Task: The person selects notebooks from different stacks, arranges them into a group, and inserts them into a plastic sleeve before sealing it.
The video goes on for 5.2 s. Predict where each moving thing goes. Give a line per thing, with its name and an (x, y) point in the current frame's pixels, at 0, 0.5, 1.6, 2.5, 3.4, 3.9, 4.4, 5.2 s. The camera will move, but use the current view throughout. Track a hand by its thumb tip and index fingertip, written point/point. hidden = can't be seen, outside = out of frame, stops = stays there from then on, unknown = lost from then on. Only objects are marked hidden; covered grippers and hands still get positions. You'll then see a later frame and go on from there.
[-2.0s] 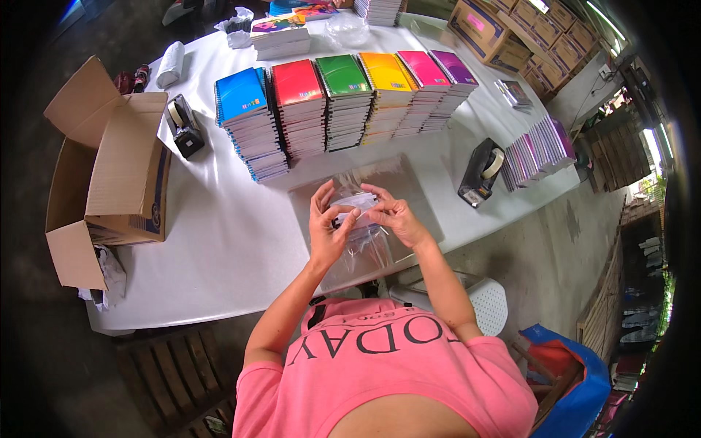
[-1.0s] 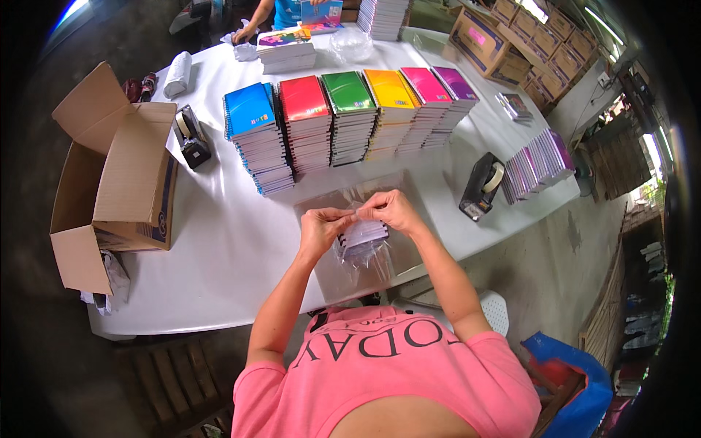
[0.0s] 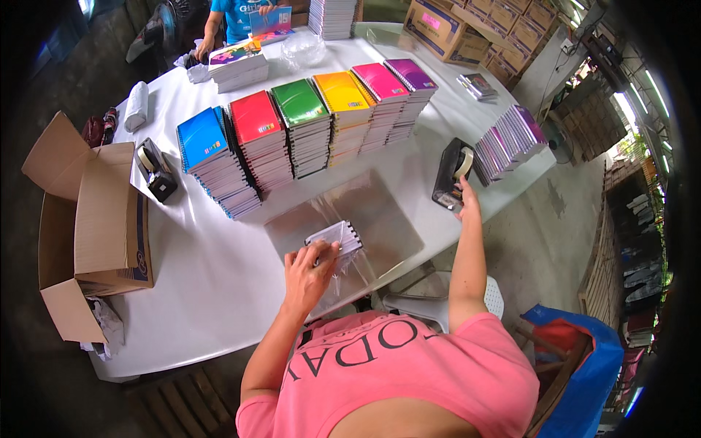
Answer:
plastic-wrapped notebook bundle: (334, 243) (335, 244) (342, 246) (309, 259) (318, 261) (315, 261) (315, 264) (322, 256)
left hand: (332, 261)/(336, 245) (333, 261)/(337, 244) (337, 271)/(336, 230) (322, 293)/(301, 276) (311, 299)/(287, 256) (300, 302)/(313, 265) (292, 300)/(316, 266) (295, 292)/(323, 261)
right hand: (458, 174)/(454, 183) (454, 209)/(448, 208) (337, 264)/(342, 279) (349, 264)/(345, 244) (341, 287)/(316, 275) (345, 291)/(316, 277) (342, 292)/(314, 280) (446, 173)/(455, 165)

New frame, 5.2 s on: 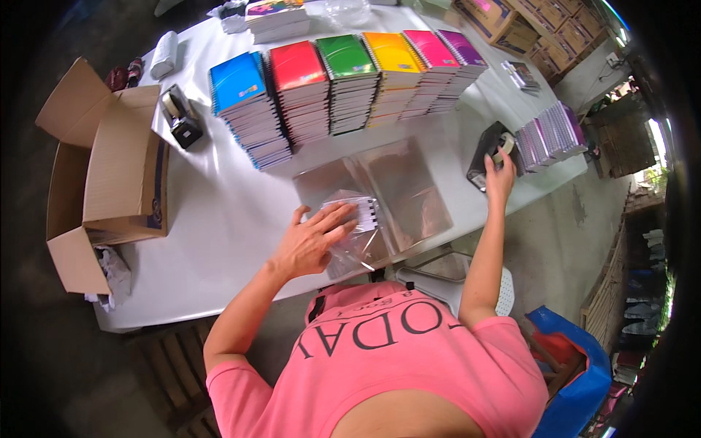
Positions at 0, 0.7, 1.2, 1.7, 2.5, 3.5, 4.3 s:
left hand: (319, 252)/(354, 223) (313, 258)/(362, 227) (311, 264)/(364, 228) (359, 233)/(362, 220) (353, 219)/(323, 170) (353, 211)/(343, 187) (339, 212)/(347, 199)
right hand: (487, 155)/(497, 149) (486, 186)/(491, 185) (370, 208)/(372, 146) (364, 223)/(364, 195) (367, 200)/(354, 190) (362, 191)/(363, 167) (355, 211)/(354, 203)

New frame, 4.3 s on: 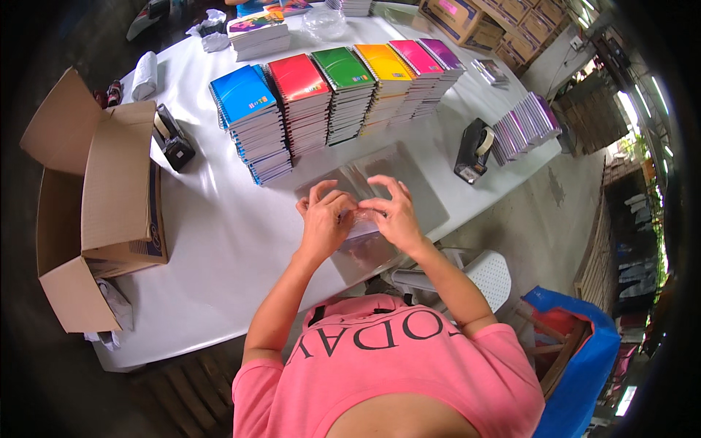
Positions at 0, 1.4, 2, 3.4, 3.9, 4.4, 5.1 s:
left hand: (349, 218)/(356, 205) (358, 243)/(361, 222) (360, 240)/(365, 220) (359, 241)/(364, 221) (363, 241)/(362, 224) (362, 243)/(367, 211) (374, 232)/(380, 197)
right hand: (365, 215)/(363, 207) (473, 191)/(473, 187) (482, 183)/(476, 186) (427, 193)/(419, 195) (377, 220)/(369, 235) (372, 231)/(368, 244) (391, 237)/(382, 237)

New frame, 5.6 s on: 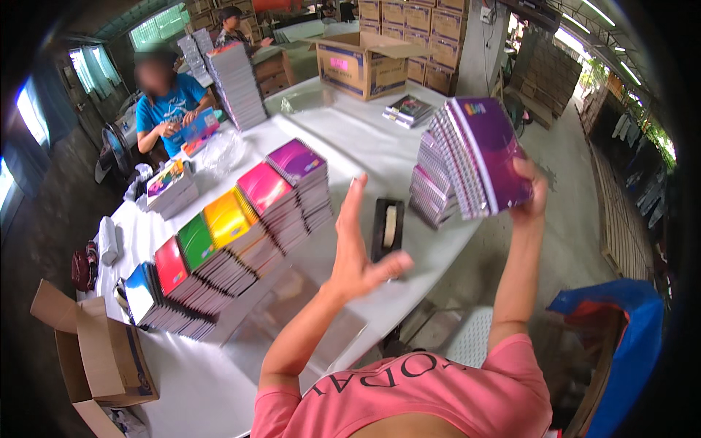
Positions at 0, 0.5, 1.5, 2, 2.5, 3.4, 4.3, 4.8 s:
plastic-wrapped notebook bundle: (482, 155) (451, 151) (457, 157) (454, 146) (440, 156) (408, 192) (458, 128) (468, 101)
stack of wrapped purple notebook packs: (435, 184) (435, 184) (446, 195) (439, 186) (432, 199) (414, 234) (447, 158) (453, 145)
left hand: (411, 259)/(366, 187) (421, 146)/(413, 143) (438, 156)/(423, 148) (395, 143)/(400, 139) (396, 176)/(408, 177) (387, 224)/(392, 219) (422, 171)/(411, 170) (400, 185)/(379, 136)
right hand: (515, 165)/(490, 139) (474, 134)/(457, 129) (488, 183)/(473, 174) (513, 182)/(495, 166) (469, 198)/(450, 196) (456, 203)/(443, 205) (460, 171)/(454, 171) unknown

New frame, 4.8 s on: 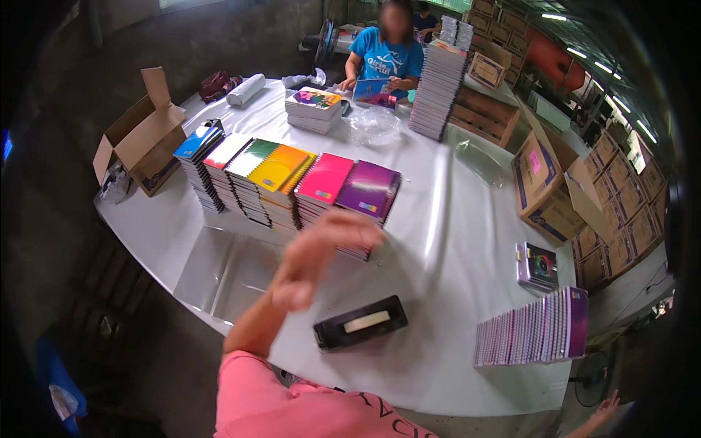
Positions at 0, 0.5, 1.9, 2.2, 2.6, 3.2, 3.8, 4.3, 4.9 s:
plastic-wrapped notebook bundle: (566, 324) (566, 324) (566, 324) (566, 324) (566, 324) (537, 312) (539, 315) (567, 297) (579, 289)
stack of wrapped purple notebook packs: (512, 336) (512, 336) (512, 336) (512, 336) (512, 336) (491, 333) (502, 336) (531, 317) (542, 308)
left hand: (294, 307)/(380, 251) (130, 224)/(141, 247) (228, 215)/(235, 210) (250, 218)/(257, 214) (378, 288)/(405, 285) (478, 308)/(474, 317) (501, 304)/(505, 316) (531, 287)/(531, 303) (541, 280)/(526, 285)

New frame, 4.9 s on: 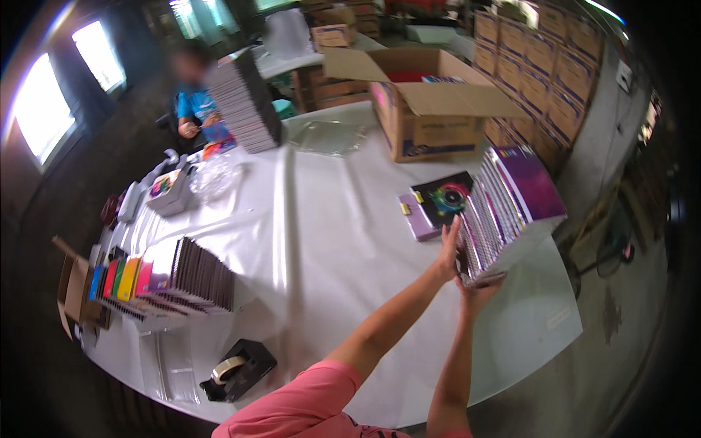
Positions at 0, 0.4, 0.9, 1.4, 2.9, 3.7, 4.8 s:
plastic-wrapped notebook bundle: (521, 192) (533, 175) (465, 226) stops
stack of wrapped purple notebook packs: (484, 243) (497, 230) (436, 276) stops
left hand: (451, 217)/(451, 227) outside/(314, 413) unknown
right hand: (455, 275)/(503, 267) (469, 268)/(519, 264) (319, 391)/(385, 416) (126, 361)/(113, 356) (186, 381)/(190, 373) (113, 325)/(104, 305) (101, 282)/(99, 271)

